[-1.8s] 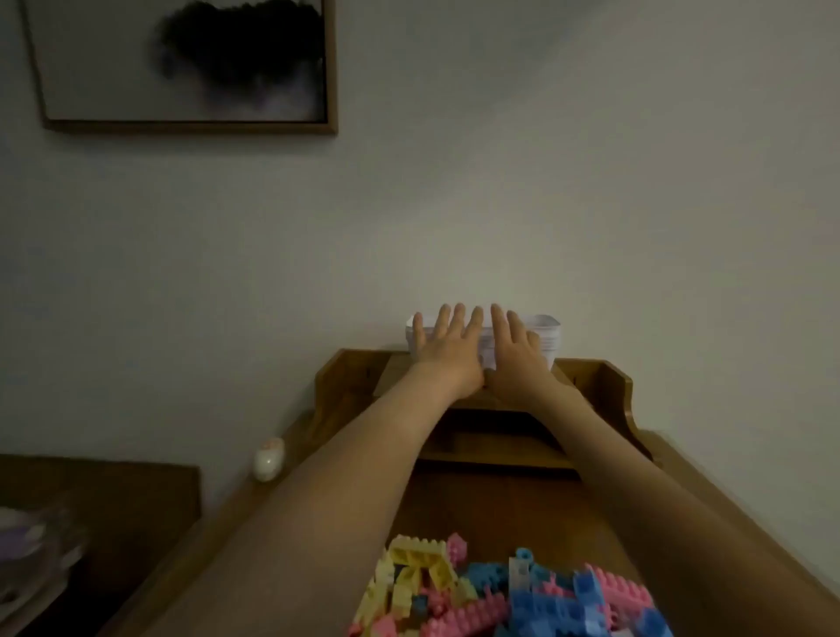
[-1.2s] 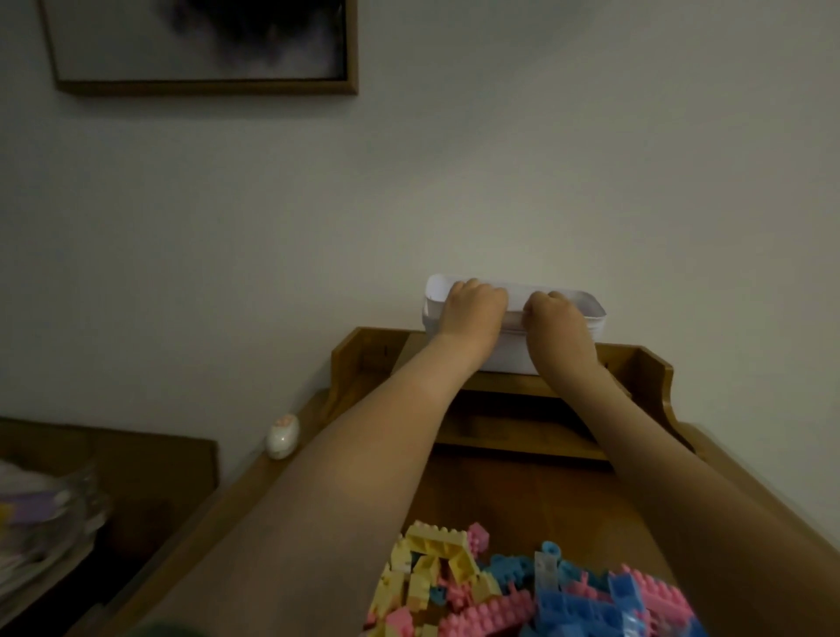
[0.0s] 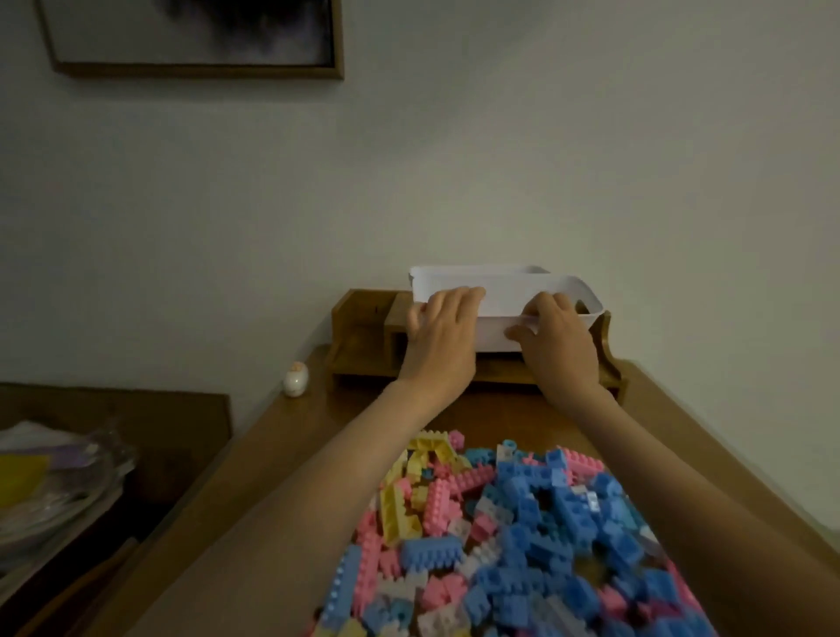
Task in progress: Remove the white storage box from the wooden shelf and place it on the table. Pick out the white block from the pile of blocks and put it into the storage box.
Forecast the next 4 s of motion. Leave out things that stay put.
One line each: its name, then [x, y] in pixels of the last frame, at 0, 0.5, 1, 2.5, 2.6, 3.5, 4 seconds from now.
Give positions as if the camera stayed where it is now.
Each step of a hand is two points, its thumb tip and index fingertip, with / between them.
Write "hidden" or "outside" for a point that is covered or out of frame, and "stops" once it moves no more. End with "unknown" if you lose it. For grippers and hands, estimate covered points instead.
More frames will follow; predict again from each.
white storage box: [509, 313] [535, 388] [524, 407] [529, 455] stops
white studded block: hidden hidden hidden hidden hidden [390, 607] [413, 559]
left hand: [462, 326]/[478, 275] [481, 432]/[461, 372] [460, 414]/[458, 423] [449, 536]/[415, 484] [433, 523]/[409, 489] [387, 617]/[387, 593] [399, 537]/[408, 540]
right hand: [514, 319]/[527, 314] [539, 395]/[545, 400] [537, 415]/[531, 408] [450, 530]/[437, 496] [444, 537]/[425, 514] [442, 576]/[436, 559] [435, 554]/[440, 542]

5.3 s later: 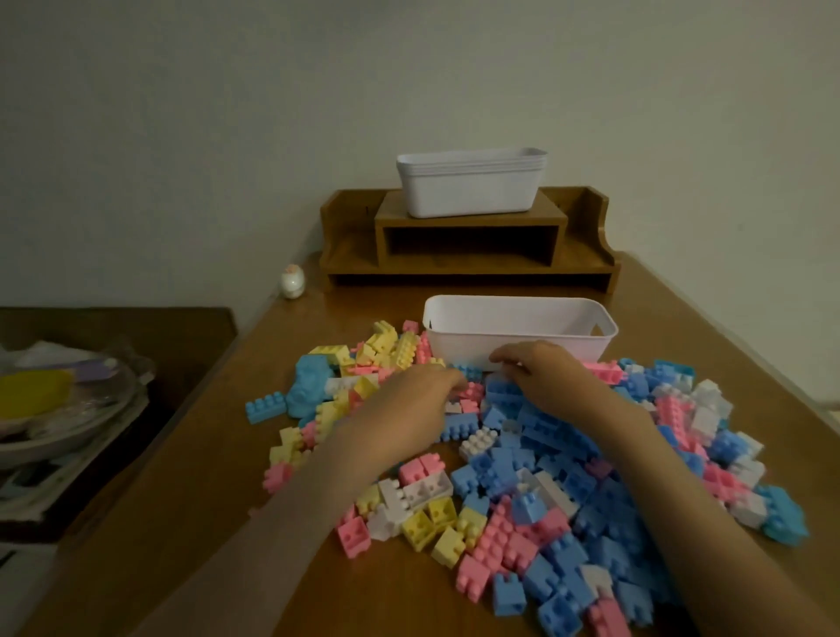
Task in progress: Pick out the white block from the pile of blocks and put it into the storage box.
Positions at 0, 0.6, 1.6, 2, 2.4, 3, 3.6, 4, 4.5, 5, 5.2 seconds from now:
white studded block: hidden [443, 394] [461, 305] hidden hidden hidden hidden hidden hidden hidden hidden
small white block: hidden [497, 359] [530, 300] hidden hidden hidden hidden hidden hidden hidden hidden
bunch of white blocks: hidden hidden hidden hidden hidden [351, 381] [354, 389] [345, 361] hidden hidden hidden
bunch of white blocks: [411, 496] [411, 496] [411, 496] [411, 496] [411, 496] [411, 496] [402, 501] [427, 453] [402, 443] [399, 464] [404, 453]
left hand: [432, 394]/[470, 375] [452, 374]/[447, 377] [470, 300]/[462, 267] [425, 332]/[438, 291] [368, 381]/[382, 366] [333, 376]/[357, 351] [347, 380]/[359, 364] [331, 352]/[346, 334] [301, 346]/[314, 357] [324, 380]/[332, 378] [323, 381]/[332, 383]
right hand: [505, 359]/[489, 353] [490, 366]/[486, 341] [499, 294]/[508, 294] [476, 306]/[492, 287] [408, 399]/[388, 397] [410, 410]/[409, 413] [398, 500]/[396, 460] [402, 452]/[406, 418] [382, 461]/[378, 433] [377, 464]/[366, 446] [391, 451]/[371, 435]

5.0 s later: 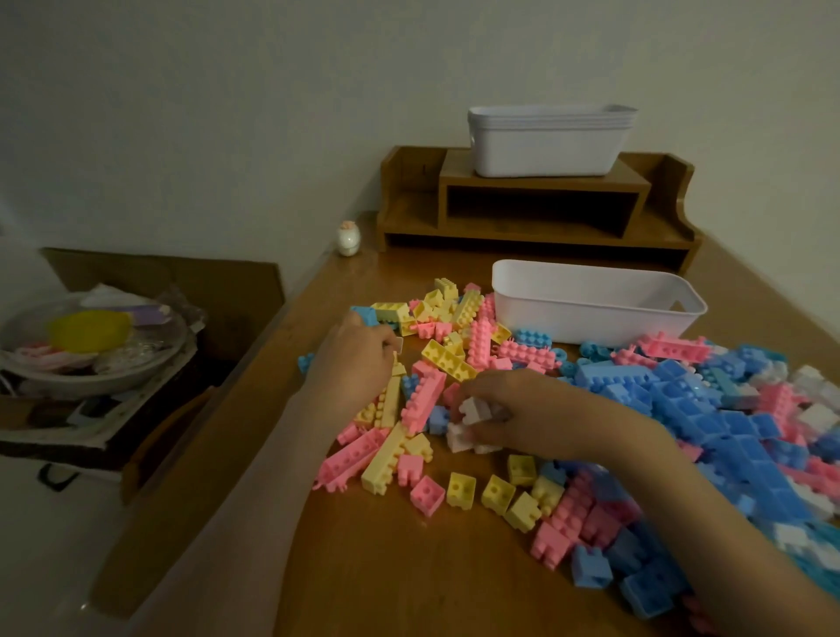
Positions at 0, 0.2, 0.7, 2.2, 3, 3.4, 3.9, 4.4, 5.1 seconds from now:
bunch of white blocks: hidden hidden [407, 340] [549, 267] hidden hidden hidden hidden hidden
bunch of white blocks: [472, 424] [479, 414] [519, 362] [595, 277] hidden hidden hidden hidden hidden
white studded block: [537, 414] [537, 414] [537, 414] [537, 414] [537, 414] [543, 404] [508, 364] [560, 289] hidden
left hand: [392, 336]/[398, 335] [391, 337]/[398, 339] [415, 338]/[415, 314] [561, 275]/[546, 236] [537, 403]/[564, 379] [542, 401]/[564, 373] [527, 358]/[526, 360] [558, 267]/[551, 250] [627, 493]/[622, 414]
right hand: [453, 422]/[438, 403] [467, 410]/[444, 393] [510, 361]/[490, 352] [579, 277]/[579, 247] [575, 383]/[550, 380] [588, 383]/[558, 370] [594, 292]/[586, 278] [598, 309]/[575, 290] [622, 482]/[594, 452]

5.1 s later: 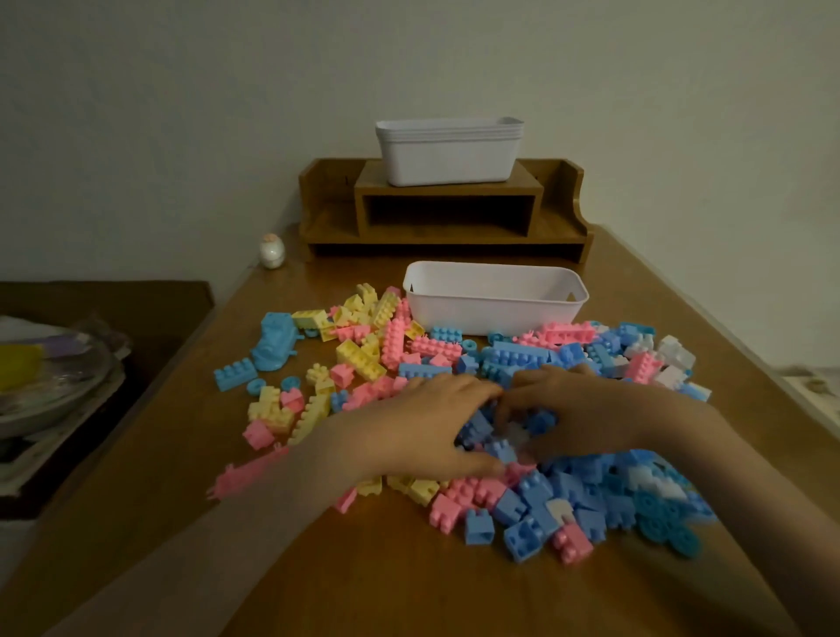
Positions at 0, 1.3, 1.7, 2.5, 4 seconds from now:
small white block: hidden [431, 416] [454, 303] hidden hidden
long white block: [517, 436] [463, 417] [507, 306] hidden hidden
left hand: [510, 459]/[510, 391] [454, 418]/[446, 400] [461, 299]/[456, 290] [483, 314]/[487, 286] [492, 368]/[505, 326]
right hand: [510, 451]/[489, 428] [458, 425]/[436, 390] [497, 303]/[512, 278] [568, 319]/[568, 290] [521, 365]/[486, 351]

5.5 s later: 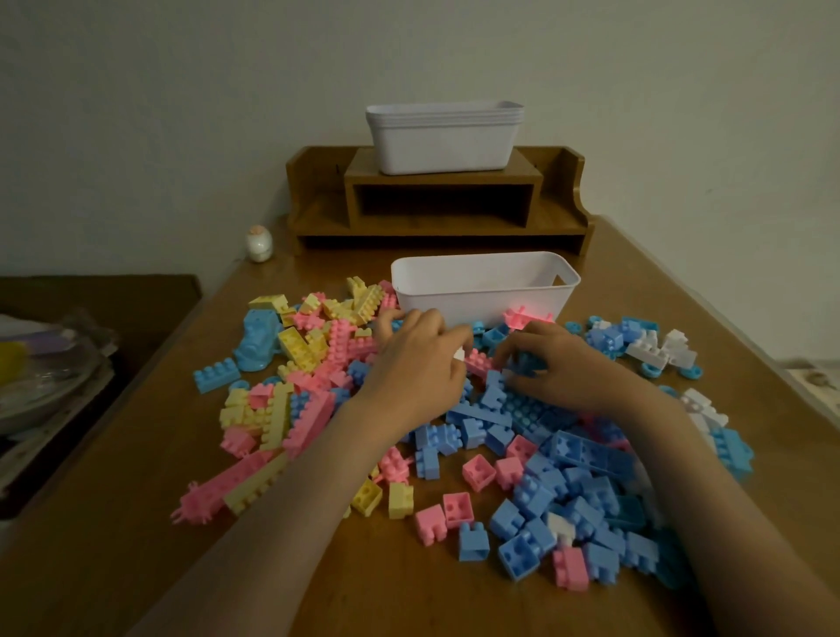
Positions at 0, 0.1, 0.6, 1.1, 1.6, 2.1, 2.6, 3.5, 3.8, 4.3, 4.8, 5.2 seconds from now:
small white block: [459, 355] [457, 355] [484, 380] [471, 359] [475, 374] hidden hidden hidden hidden hidden [477, 371] [456, 328]
bunch of white blocks: hidden hidden [518, 349] [523, 342] [532, 355] [540, 349] [547, 338] [530, 387] [525, 385] [516, 381] [515, 381] [511, 335]
left hand: [457, 347]/[471, 334] [458, 352]/[462, 342] [516, 388]/[484, 364] [498, 350]/[475, 352] [478, 366]/[486, 353] [470, 402]/[524, 389] [494, 397]/[546, 356] [484, 381]/[510, 362] [481, 373]/[505, 349] [484, 369]/[504, 337] [493, 353]/[495, 330] [483, 316]/[483, 305]
right hand: [499, 377]/[490, 363] [498, 377]/[494, 359] [508, 351]/[512, 336] [538, 341]/[509, 327] [525, 360]/[515, 348] [537, 336]/[533, 337] [545, 314]/[541, 320] [503, 364]/[504, 353] [506, 371]/[507, 359] [508, 365]/[524, 357] [490, 360]/[503, 360] [496, 303]/[487, 310]

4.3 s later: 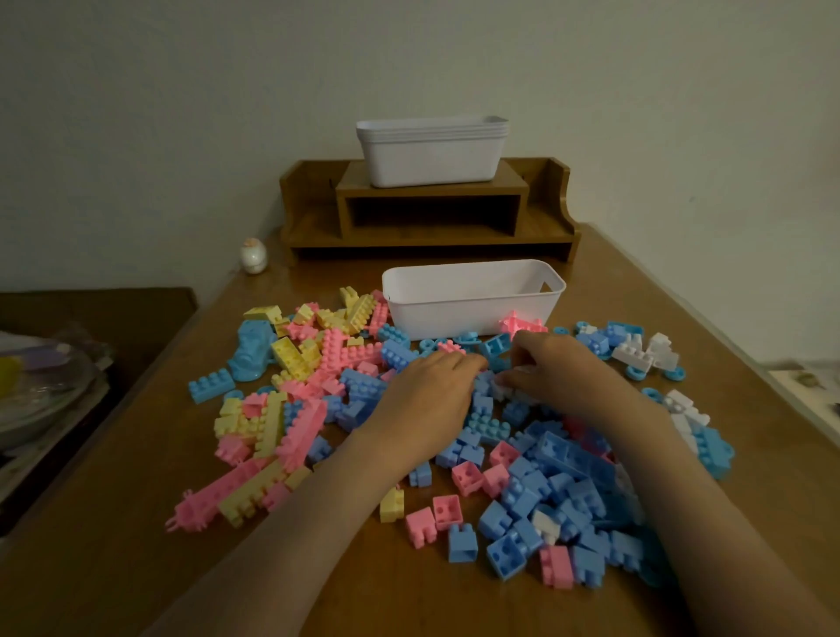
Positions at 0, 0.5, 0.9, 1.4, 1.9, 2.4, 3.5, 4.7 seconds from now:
small white block: hidden [466, 377] [444, 335] [432, 283] hidden hidden hidden hidden
bunch of white blocks: [504, 386] [502, 386] [497, 341] [486, 281] hidden hidden hidden hidden
left hand: [472, 374]/[491, 344] [480, 359]/[483, 336] [470, 323]/[470, 312] [430, 274]/[426, 283] [440, 261]/[432, 266] [566, 335]/[563, 322] [487, 356]/[477, 359] [478, 369]/[475, 352]
right hand: [496, 370]/[512, 362] [478, 366]/[491, 365] [482, 310]/[473, 317] [481, 248]/[484, 264] [495, 257]/[495, 261] [620, 320]/[612, 321] [548, 361]/[530, 355] [522, 372]/[508, 361]

